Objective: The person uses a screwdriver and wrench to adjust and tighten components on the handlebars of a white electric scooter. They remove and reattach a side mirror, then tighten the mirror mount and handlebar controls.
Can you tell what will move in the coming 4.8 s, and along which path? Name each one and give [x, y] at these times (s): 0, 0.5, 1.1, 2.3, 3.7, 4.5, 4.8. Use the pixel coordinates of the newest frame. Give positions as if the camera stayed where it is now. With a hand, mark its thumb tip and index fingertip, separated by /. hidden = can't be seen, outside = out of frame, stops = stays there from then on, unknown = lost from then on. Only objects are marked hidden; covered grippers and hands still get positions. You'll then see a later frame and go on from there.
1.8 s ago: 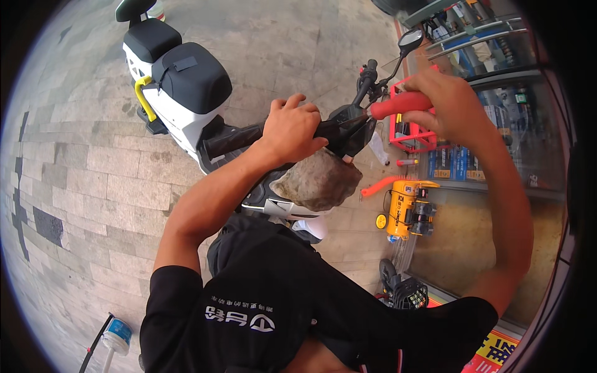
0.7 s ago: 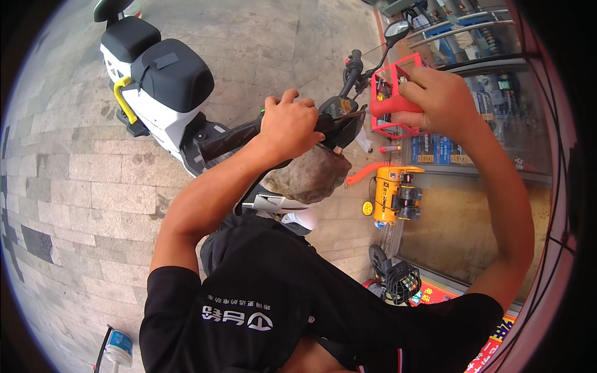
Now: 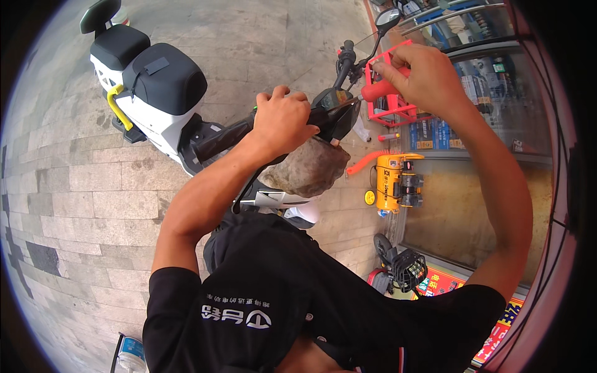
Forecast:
red-handled screwdriver: [369, 92] [365, 93] [359, 101] [357, 100] [346, 98] [342, 108] [340, 94]
right hand: [383, 77]/[401, 67] [372, 66]/[395, 67] [377, 78]/[395, 77] [380, 88]/[391, 78] [362, 93]/[376, 77] [361, 111]/[362, 95] [350, 94]/[355, 75]

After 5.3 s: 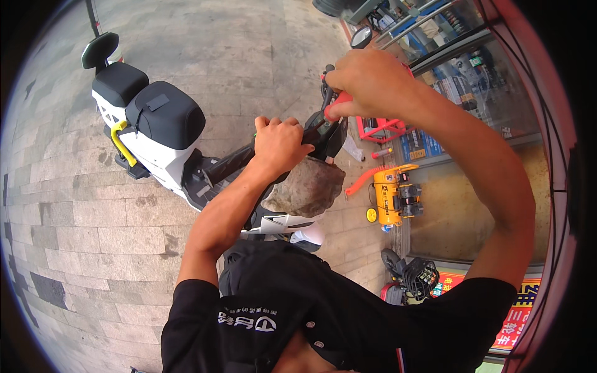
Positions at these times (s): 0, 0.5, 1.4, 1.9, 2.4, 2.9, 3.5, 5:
red-handled screwdriver: [331, 112] [355, 113] [348, 108] [345, 108] [353, 109] [378, 178] [316, 242] [252, 258]
left hand: [308, 148]/[295, 139] [306, 149]/[294, 137] [304, 149]/[294, 137] [307, 150]/[296, 139] [306, 150]/[295, 138] [292, 171]/[291, 129] [235, 193]/[235, 137] [149, 181]/[149, 173]
right hand: [339, 110]/[348, 89] [361, 114]/[378, 98] [359, 107]/[364, 94] [351, 106]/[360, 88] [362, 113]/[378, 96] [385, 188]/[389, 182] [321, 246]/[320, 247] [255, 268]/[254, 266]

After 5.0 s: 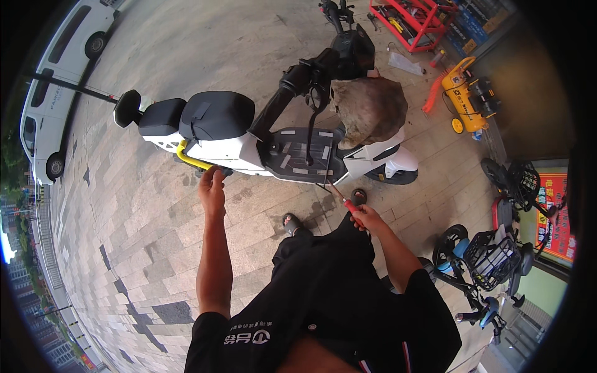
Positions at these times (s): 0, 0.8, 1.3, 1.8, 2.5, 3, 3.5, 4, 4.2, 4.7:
red-handled screwdriver: [348, 204] [353, 184] [329, 166] [339, 140] [348, 124] [362, 114] [367, 120] [387, 127] [386, 131] [382, 130]
small black wired brake switch: hidden hidden [297, 113] [301, 88] [304, 82] [313, 78] [312, 70] [314, 68] [315, 67] [312, 64]
left hand: [218, 171]/[217, 165] [287, 126]/[291, 123] [296, 120]/[289, 109] [303, 98]/[292, 87] [305, 89]/[295, 77] [315, 83]/[306, 74] [316, 75]/[308, 67] [313, 74]/[304, 64] [313, 73]/[304, 63] [317, 72]/[302, 60]
right hand: [354, 213]/[353, 212] [355, 193]/[356, 187] [330, 175]/[329, 166] [336, 153]/[332, 144] [345, 138]/[340, 126] [357, 126]/[352, 113] [361, 132]/[357, 120] [385, 139]/[374, 126] [384, 145]/[374, 126] [378, 144]/[371, 128]

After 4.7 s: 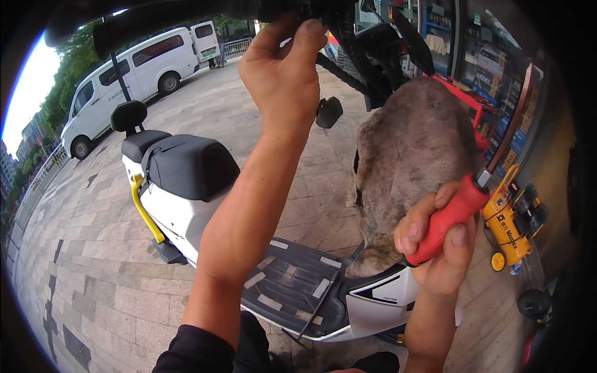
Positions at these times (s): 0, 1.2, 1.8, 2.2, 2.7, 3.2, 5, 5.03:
red-handled screwdriver: [474, 189] [97, 14] [110, 27] [107, 23] [107, 21] [107, 18] hidden hidden
black brake lever: [140, 7] [219, 8] [209, 10] [194, 13] [195, 8] [198, 6] [197, 36] [197, 36]
small black wired brake switch: [311, 16] [314, 22] [311, 26] [312, 25] [314, 21] [311, 23] [312, 49] [310, 52]
left hand: [317, 26]/[297, 17] [321, 29]/[304, 25] [317, 33]/[304, 28] [314, 29]/[307, 24] [314, 25]/[305, 22] [308, 29]/[303, 21] [306, 47]/[297, 40] [300, 53]/[292, 45]
right hand: [464, 232]/[438, 197] [187, 37]/outside [178, 52]/outside [184, 50]/outside [174, 50]/outside [151, 55]/outside unknown

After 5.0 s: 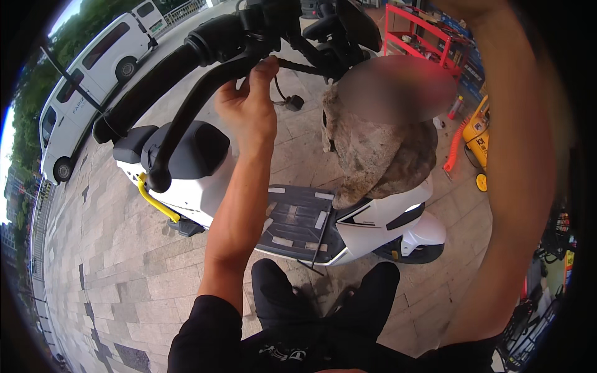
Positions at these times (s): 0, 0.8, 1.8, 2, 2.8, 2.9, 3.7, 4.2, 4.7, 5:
red-handled screwdriver: hidden [484, 261] [517, 161] [496, 125] [446, 95] [447, 97] [453, 100] [473, 93] [482, 125] [500, 208]
small dark screw: hidden hidden hidden hidden hidden hidden hidden [444, 69] [501, 156] [494, 248]
left hand: [262, 63]/[253, 53] [366, 277]/[359, 274] [455, 92]/[452, 97] [441, 77]/[441, 83] [423, 65]/[424, 67] [423, 65]/[424, 67] [424, 60]/[423, 61] [444, 69]/[442, 69] [501, 156]/[498, 157] [494, 250]/[491, 252]
right hand: outside [480, 262]/[475, 267] [517, 163]/[518, 167] [499, 127]/[496, 130] [447, 89]/[445, 96] [448, 91]/[446, 98] [454, 95]/[452, 101] [479, 95]/[474, 97] [493, 128]/[487, 130] [507, 222]/[502, 219]

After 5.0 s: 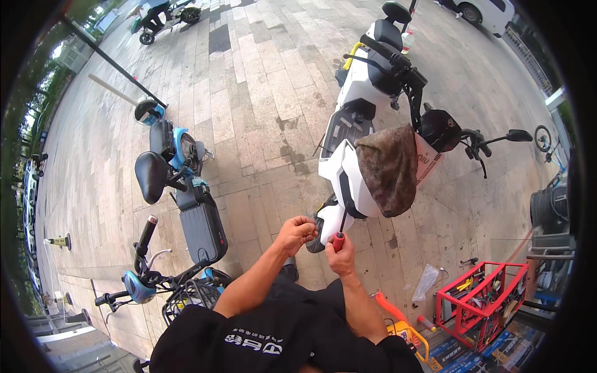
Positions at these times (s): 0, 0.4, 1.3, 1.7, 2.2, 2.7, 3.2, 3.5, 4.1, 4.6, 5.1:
red-handled screwdriver: [340, 238] [304, 160] [365, 129] [376, 121] [393, 110] [402, 106] [399, 113] [402, 104] [412, 103] stops
small dark screw: [314, 227] [332, 192] [364, 119] [379, 111] [396, 99] [403, 92] [398, 96] [401, 89] [410, 84] hidden hidden
left hand: [313, 225]/[313, 223] [293, 157]/[297, 156] [385, 80]/[405, 63] [398, 81]/[413, 55] [402, 74]/[404, 55] [349, 68]/[336, 62] [379, 69]/[381, 65] [404, 69]/[406, 61] [410, 80]/[415, 71] stops
right hand: [328, 243]/[331, 240] [300, 161]/[305, 156] [362, 117]/[366, 122] [376, 110]/[380, 112] [393, 98]/[398, 99] [401, 91]/[405, 92] [395, 97]/[399, 98] [398, 89]/[402, 90] [408, 83]/[411, 84] [411, 84]/[417, 86] [410, 81]/[416, 83]

